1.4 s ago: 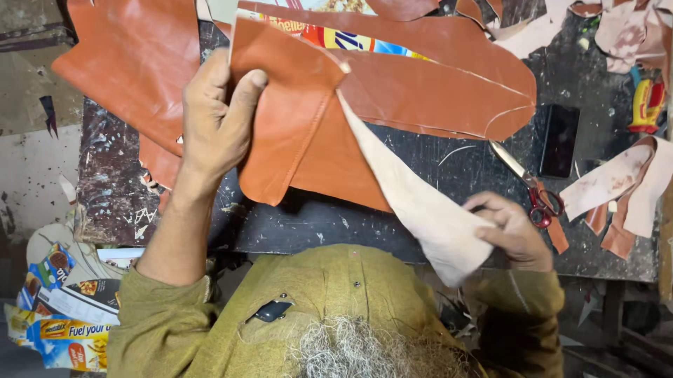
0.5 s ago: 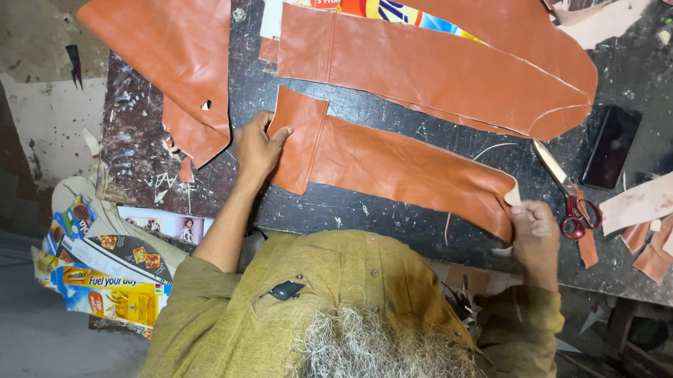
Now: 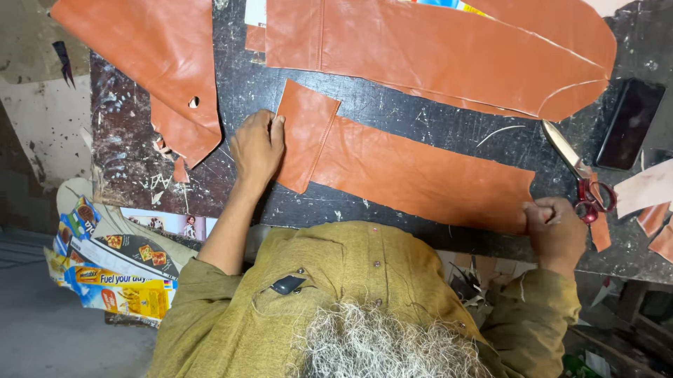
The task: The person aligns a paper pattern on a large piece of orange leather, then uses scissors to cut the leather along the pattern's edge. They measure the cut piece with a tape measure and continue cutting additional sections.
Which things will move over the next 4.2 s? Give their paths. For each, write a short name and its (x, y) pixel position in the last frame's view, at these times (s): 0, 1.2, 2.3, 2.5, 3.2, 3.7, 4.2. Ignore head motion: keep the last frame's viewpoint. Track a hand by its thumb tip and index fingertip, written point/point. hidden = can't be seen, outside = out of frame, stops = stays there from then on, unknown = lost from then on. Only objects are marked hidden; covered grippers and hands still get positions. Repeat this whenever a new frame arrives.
long orange leather strip with stitched cuff: (405, 173) (382, 168) (393, 182) stops
left hand: (279, 116)/(271, 121) (318, 134)/(310, 132) (325, 84)/(319, 63) (322, 79)/(319, 65) (294, 8)/outside outside (313, 99)/(324, 84)
right hand: (528, 207)/(538, 209) (481, 198)/(515, 173) (485, 212)/(518, 188) (484, 211)/(517, 189) (487, 208)/(513, 187) (502, 212)/(512, 186) (491, 212)/(513, 187)

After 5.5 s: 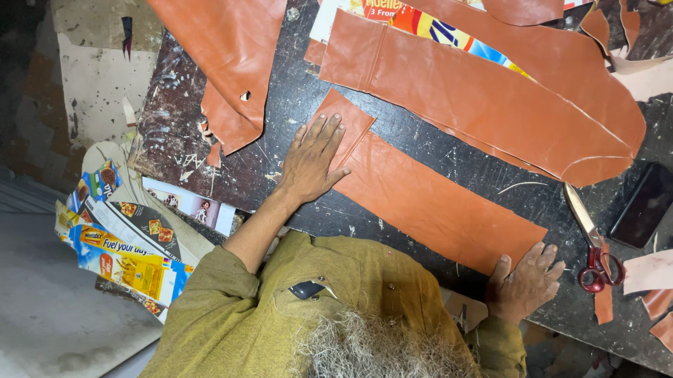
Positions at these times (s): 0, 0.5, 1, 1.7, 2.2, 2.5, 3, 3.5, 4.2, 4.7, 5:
curved paper pattern with printed back: (426, 26) (426, 26) (426, 26) (426, 26) (426, 26) (426, 26) (409, 20) outside (392, 195) (410, 198) (409, 197)
left hand: (348, 171)/(340, 125) (351, 177)/(356, 140) (365, 175)/(365, 127) (368, 170)/(368, 119) (385, 157)/(385, 112) (399, 138)/(398, 94) (399, 133)/(394, 95) (397, 134)/(395, 95) (298, 148)/(297, 133) (309, 154)/(301, 139) (309, 155)/(302, 135)
right hand: (504, 257)/(542, 244) (504, 258)/(541, 245) (504, 260)/(542, 247) (502, 253)/(539, 241) (538, 205)/(554, 191) (480, 79)/(495, 55) (464, 43)/(475, 53) (619, 6)/outside (479, 272)/(495, 266) (522, 279)/(550, 284) (520, 279)/(552, 286)

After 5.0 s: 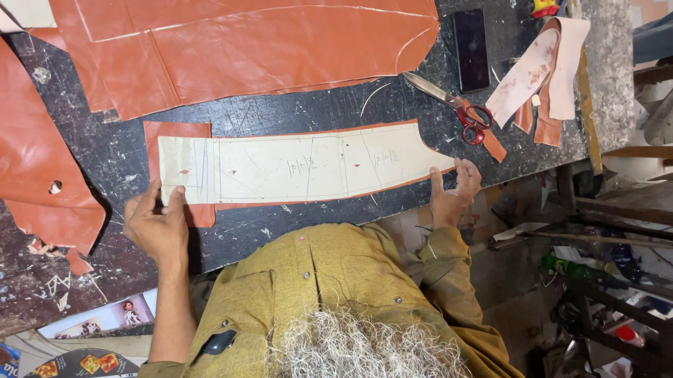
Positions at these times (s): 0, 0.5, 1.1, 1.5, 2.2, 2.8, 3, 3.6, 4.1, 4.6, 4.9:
curved paper pattern with printed back: (300, 167) (299, 170) (314, 168) (310, 169) (296, 172) (292, 175) (291, 174) (292, 171) (296, 159) stops
small white chalk piece: (535, 100) (535, 100) (535, 100) (535, 100) (535, 100) (535, 100) (535, 100) (535, 100) (525, 103) (501, 72) (238, 139)
left hand: (180, 193)/(158, 179) (179, 193)/(157, 182) (174, 192)/(157, 182) (176, 194)/(158, 184) (176, 199)/(161, 191) (173, 202)/(158, 193) (172, 202)/(157, 192) (198, 188)/(196, 180) (255, 178)/(185, 167) (267, 175)/(190, 156) (273, 174)/(196, 150)
right hand: (431, 170)/(456, 158) (433, 174)/(456, 161) (431, 174)/(449, 162) (431, 172)/(449, 158) (439, 176)/(460, 166) (433, 178)/(450, 170) (432, 177)/(449, 170) (438, 177)/(441, 169) (516, 103)/(520, 95) (494, 66)/(498, 58) (237, 136)/(237, 128)

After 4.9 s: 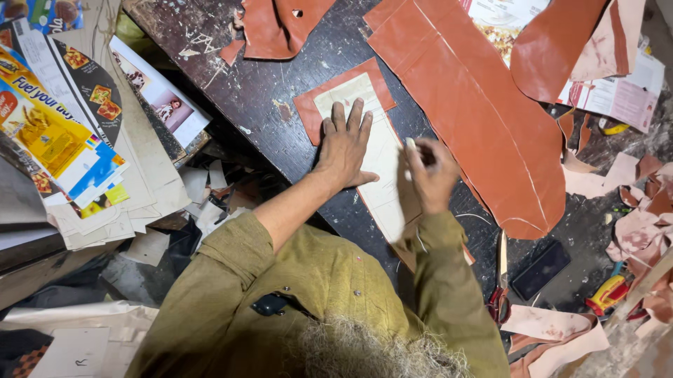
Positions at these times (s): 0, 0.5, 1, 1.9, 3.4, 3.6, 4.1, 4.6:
small white chalk piece: (410, 144) (364, 77) (410, 168) (432, 203) (460, 328) (468, 331) (457, 283) (458, 279)
right hand: (409, 142)/(413, 139) (362, 70)/(365, 63) (411, 174)/(415, 167) (430, 204)/(433, 199) (457, 329)/(460, 323) (463, 335)/(470, 326) (453, 286)/(458, 281) (455, 279)/(457, 275)

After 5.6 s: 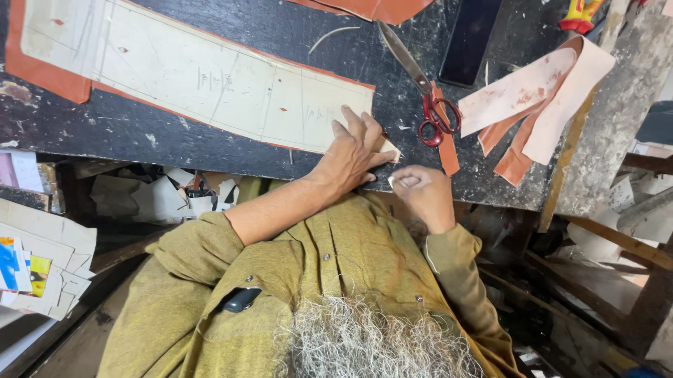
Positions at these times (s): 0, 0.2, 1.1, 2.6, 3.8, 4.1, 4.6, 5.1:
long orange leather strip with stitched cuff: (210, 38) (210, 38) (210, 38) (210, 38) (210, 38) (201, 74) (214, 79) (230, 95)
curved paper pattern with printed back: (210, 79) (210, 79) (210, 79) (167, 80) outside stops
red-handled scissors: (423, 86) (423, 86) (423, 86) (423, 86) (423, 84) (420, 88) (422, 103) (382, 123)
small white chalk piece: (392, 182) (404, 159) hidden (276, 107) outside stops
left hand: (373, 177)/(395, 146) (340, 148)/(351, 121) (60, 12)/outside (143, 93)/outside unknown
right hand: (396, 185)/(396, 177) (402, 161)/(401, 150) (16, 57)/(11, 45) (265, 108)/(263, 102) (440, 109)/(449, 88) (430, 127)/(442, 105) (442, 138)/(439, 140) (400, 145)/(413, 146)

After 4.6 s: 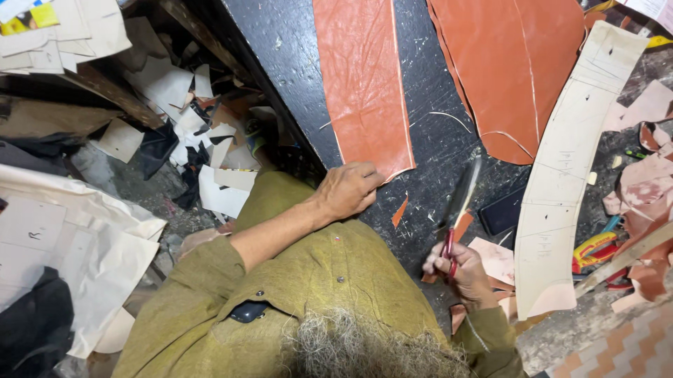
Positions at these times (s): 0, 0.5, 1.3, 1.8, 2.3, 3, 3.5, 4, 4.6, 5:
long orange leather strip with stitched cuff: (360, 68) (361, 88) (362, 85) (363, 83) (362, 76) (363, 72) (360, 70) (360, 70) (360, 62) (362, 54)
red-handled scissors: (455, 220) (422, 207) (416, 180) (416, 169) (413, 146) (431, 177) (420, 162) (415, 151) (411, 126) (412, 114)
left hand: (372, 190)/(379, 181) (374, 198)/(384, 185) (376, 203)/(387, 190) (378, 207)/(391, 194) (378, 209)/(392, 196) (407, 131)/(399, 115) (398, 130)/(397, 126) (399, 130)/(399, 124) (393, 132)/(397, 121) (391, 128)/(387, 127)
right hand: (442, 255)/(437, 254) (415, 232)/(419, 241) (408, 206)/(412, 220) (401, 181)/(404, 199) (399, 155)/(408, 179) (424, 194)/(420, 207) (412, 180)/(411, 194) (402, 162)/(409, 183) (397, 131)/(400, 154) (398, 112)/(398, 137)

